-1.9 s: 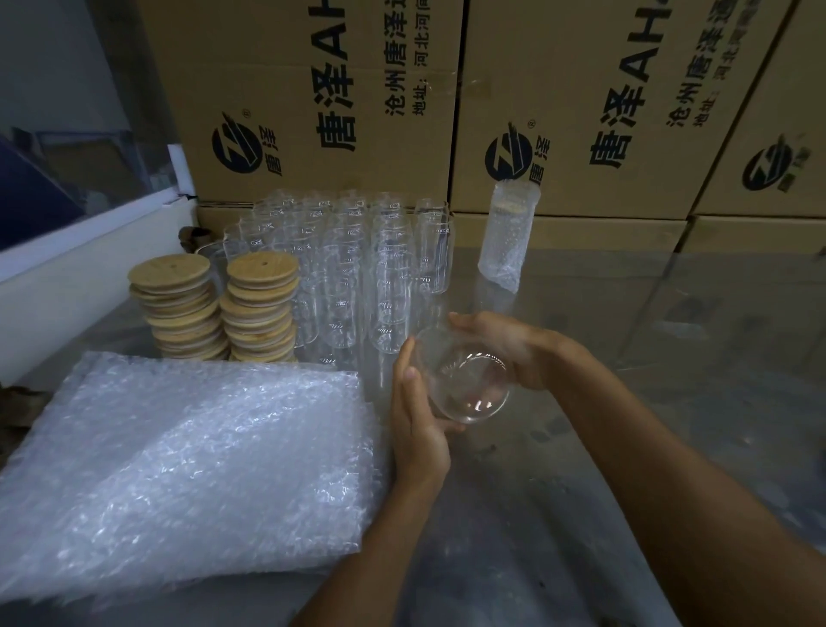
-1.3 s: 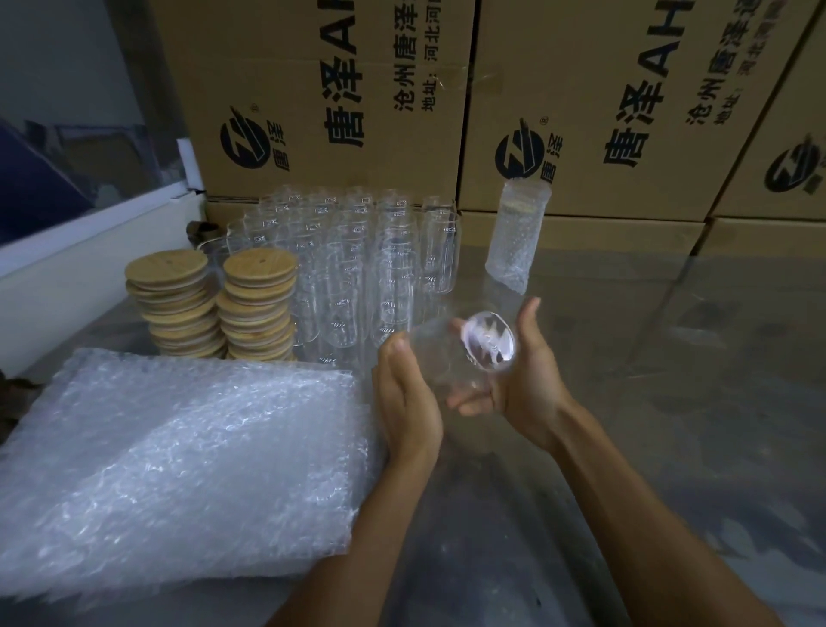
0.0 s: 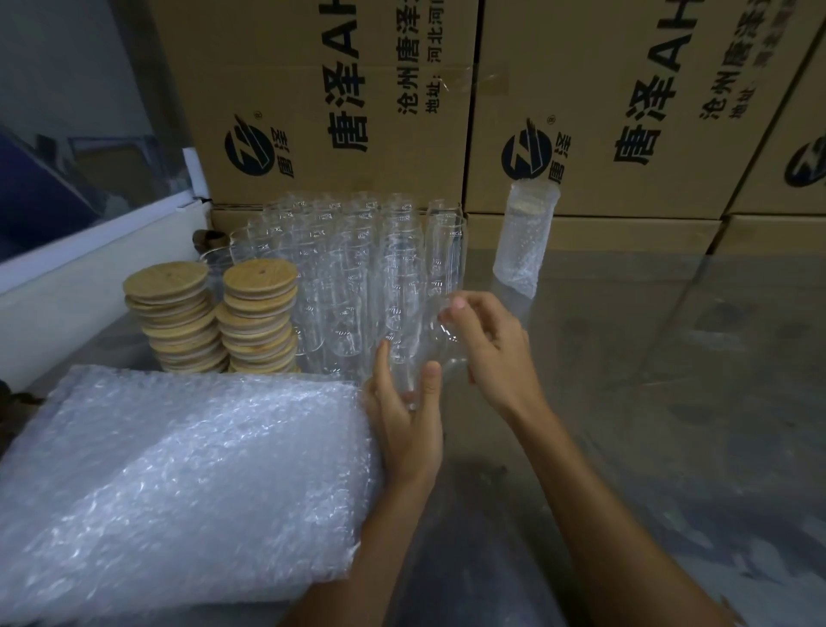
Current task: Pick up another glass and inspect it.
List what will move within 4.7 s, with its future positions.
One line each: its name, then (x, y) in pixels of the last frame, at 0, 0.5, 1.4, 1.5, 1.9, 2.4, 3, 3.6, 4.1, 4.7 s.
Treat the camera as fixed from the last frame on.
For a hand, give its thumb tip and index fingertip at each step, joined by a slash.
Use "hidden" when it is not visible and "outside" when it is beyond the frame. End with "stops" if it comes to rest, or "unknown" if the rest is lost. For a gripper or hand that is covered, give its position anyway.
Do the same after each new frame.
clear drinking glass: (423, 346) (461, 362) (469, 338) (469, 348) (471, 356) (476, 360) (465, 365) stops
left hand: (434, 361)/(387, 334) (474, 376)/(389, 337) (478, 374)/(439, 336) (475, 375)/(438, 333) (470, 385)/(439, 337) (450, 362)/(449, 348) (426, 361)/(446, 346) (466, 365)/(435, 318) (472, 358)/(434, 330) (487, 383)/(438, 334)
right hand: (458, 297)/(445, 303) (516, 325)/(490, 339) (490, 375)/(500, 339) (487, 368)/(496, 324) (476, 335)/(505, 286) (496, 324)/(511, 295) (489, 323)/(460, 321) (483, 330)/(470, 310) (478, 333)/(498, 294) (510, 336)/(487, 316)

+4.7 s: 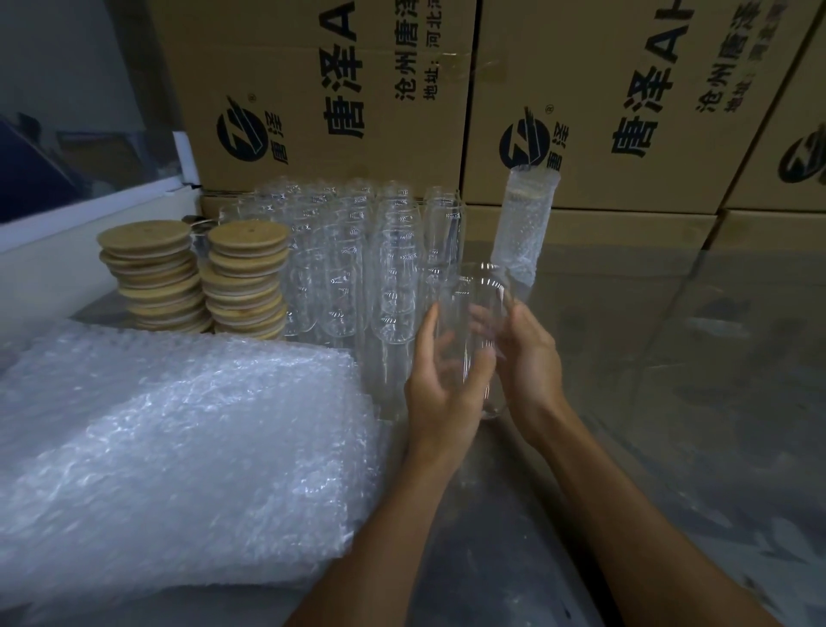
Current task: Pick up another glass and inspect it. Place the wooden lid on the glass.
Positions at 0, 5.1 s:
round wooden lid: (248, 234) (450, 265)
left hand: (490, 355)/(438, 304) (504, 323)/(495, 309)
right hand: (513, 308)/(489, 289) (423, 349)/(438, 322)

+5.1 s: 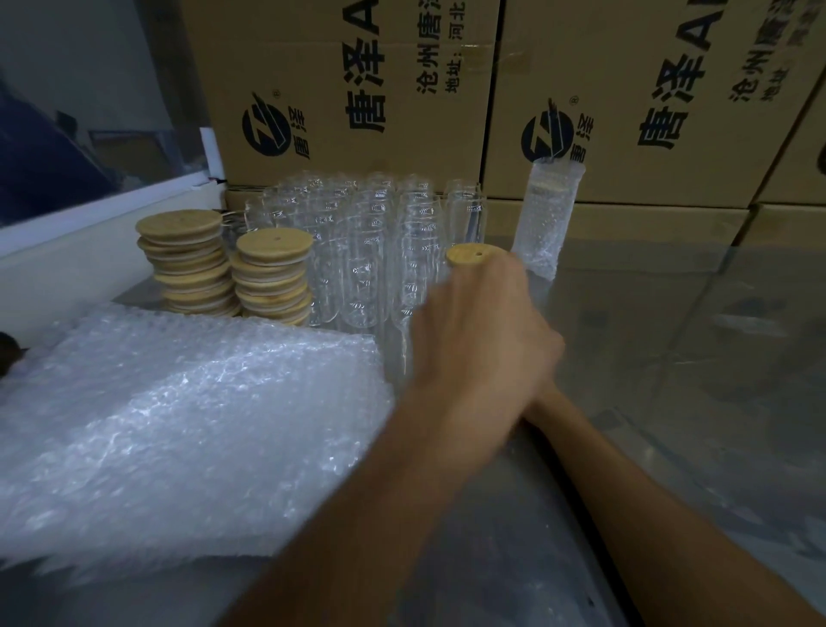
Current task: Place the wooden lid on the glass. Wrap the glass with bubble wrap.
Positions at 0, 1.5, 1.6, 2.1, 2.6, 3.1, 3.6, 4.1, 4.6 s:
clear drinking glass: hidden (559, 298) (556, 297) (526, 293) (530, 283) (502, 304) (491, 314) (485, 300) (458, 320)
round wooden lid: (474, 255) (619, 273) (620, 279) (587, 263) (600, 259) (545, 274) (525, 280) (516, 242) (463, 257)
bubble wrap pouch: (200, 433) (396, 348) (396, 352) (413, 364) (419, 354) (432, 355) (434, 352) (442, 341) (457, 320)
left hand: (530, 311)/(521, 296) (408, 299)/(425, 288) (414, 308)/(437, 305) (451, 348)/(455, 303) (444, 311)/(453, 268) (461, 347)/(467, 285) (439, 339)/(455, 290) (424, 293)/(441, 295) (413, 250)/(424, 242)
right hand: (445, 339)/(460, 312) (536, 295)/(516, 302) (548, 288)/(514, 302) (505, 295)/(465, 308) (483, 307)/(504, 280) (453, 347)/(499, 298) (450, 354)/(467, 330) (487, 288)/(484, 297) (517, 246)/(506, 249)

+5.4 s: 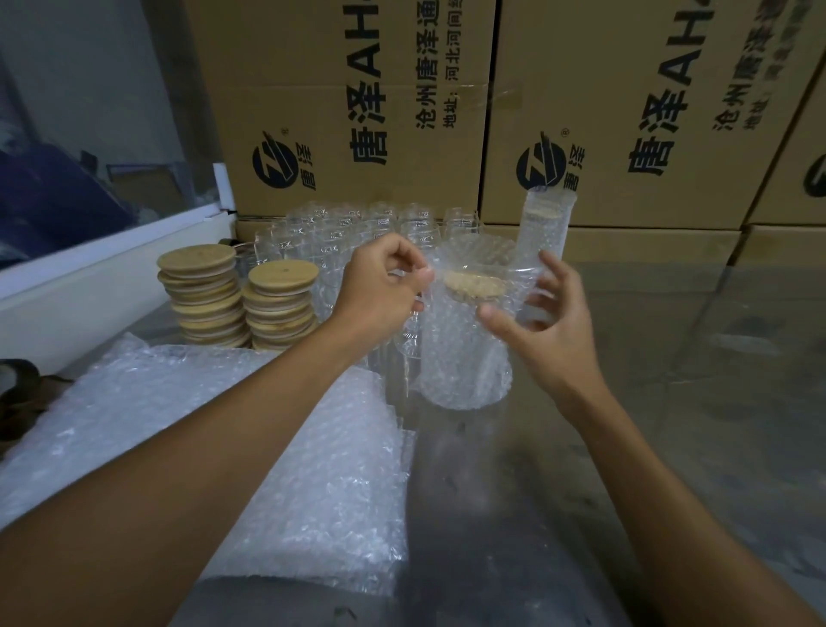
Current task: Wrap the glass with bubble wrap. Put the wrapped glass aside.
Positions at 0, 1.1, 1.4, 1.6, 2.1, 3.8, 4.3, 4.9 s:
clear drinking glass: (469, 339) (456, 348) (454, 351) (454, 355) (500, 337) (585, 254) stops
round wooden lid: (474, 283) (472, 288) (471, 287) (473, 292) (518, 275) (588, 225) stops
bubble wrap pouch: (466, 330) (454, 340) (452, 346) (452, 352) (500, 330) (585, 250) stops
left hand: (428, 270)/(423, 269) (472, 274)/(442, 282) (512, 298)/(472, 271) (502, 308)/(478, 276) (491, 268)/(473, 255) unknown
right hand: (476, 310)/(531, 255) (457, 334)/(482, 299) (450, 331)/(485, 275) (439, 340)/(481, 274) (464, 369)/(520, 318) unknown

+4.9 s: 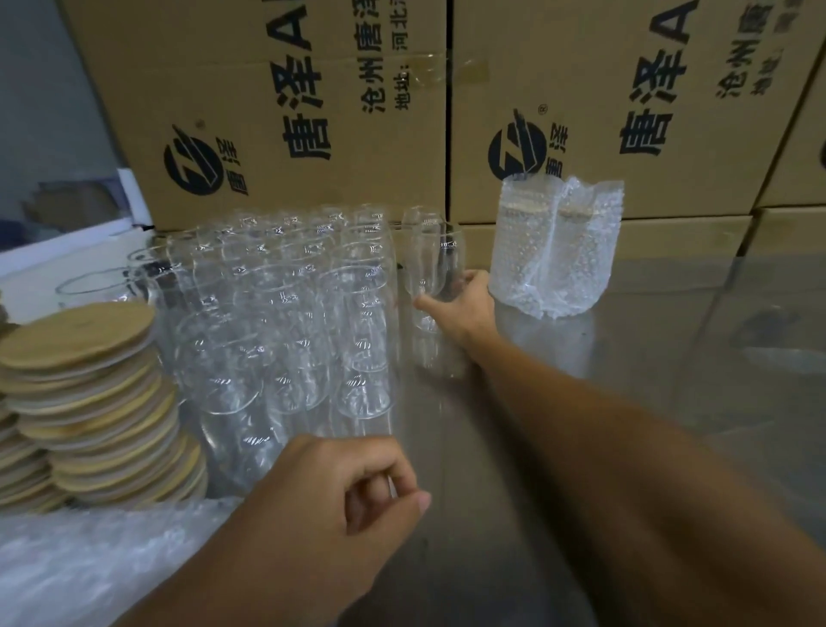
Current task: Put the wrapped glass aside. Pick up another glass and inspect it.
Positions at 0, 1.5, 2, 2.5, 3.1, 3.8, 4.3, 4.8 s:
clear drinking glass: (436, 278) (415, 358) (419, 378) (411, 383) (395, 376) (401, 366) (406, 375) (430, 405)
left hand: (437, 509)/(410, 511) (423, 510)/(387, 350) (441, 550)/(403, 373) (401, 506)/(383, 362) (409, 503)/(365, 360) (412, 479)/(365, 355) (423, 487)/(376, 365) (445, 500)/(386, 350)
right hand: (417, 296)/(457, 278) (430, 440)/(425, 377) (409, 471)/(430, 373) (300, 385)/(395, 380) (389, 426)/(360, 349) (403, 364)/(374, 334) (302, 415)/(372, 352) (408, 293)/(402, 333)

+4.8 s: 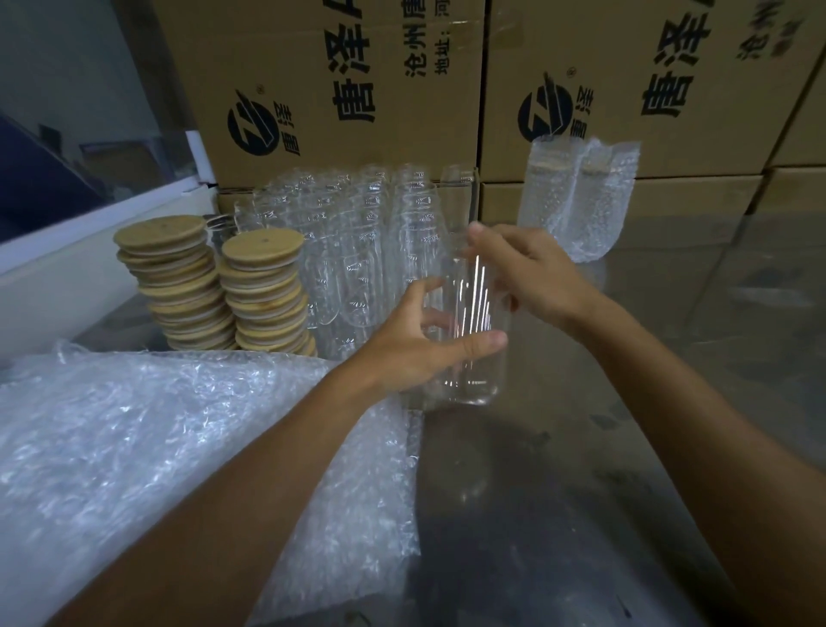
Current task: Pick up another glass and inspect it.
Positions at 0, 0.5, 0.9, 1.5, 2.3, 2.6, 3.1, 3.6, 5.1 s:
clear drinking glass: (469, 326) (485, 299) (460, 270) (449, 292) (453, 298) (457, 300) (460, 300) (480, 306) (485, 303)
left hand: (503, 338)/(449, 269) (495, 384)/(468, 256) (472, 296)/(452, 264) (474, 295)/(441, 258) (493, 313)/(456, 251) (490, 320)/(446, 249) (495, 326)/(455, 242) (508, 364)/(480, 244) (494, 381)/(458, 262)
right hand: (473, 222)/(462, 255) (515, 253)/(488, 283) (489, 218)/(484, 272) (479, 215)/(446, 214) (419, 246)/(435, 216) (466, 204)/(460, 239) (459, 204)/(448, 240) (464, 239)/(451, 264) (523, 250)/(487, 255)

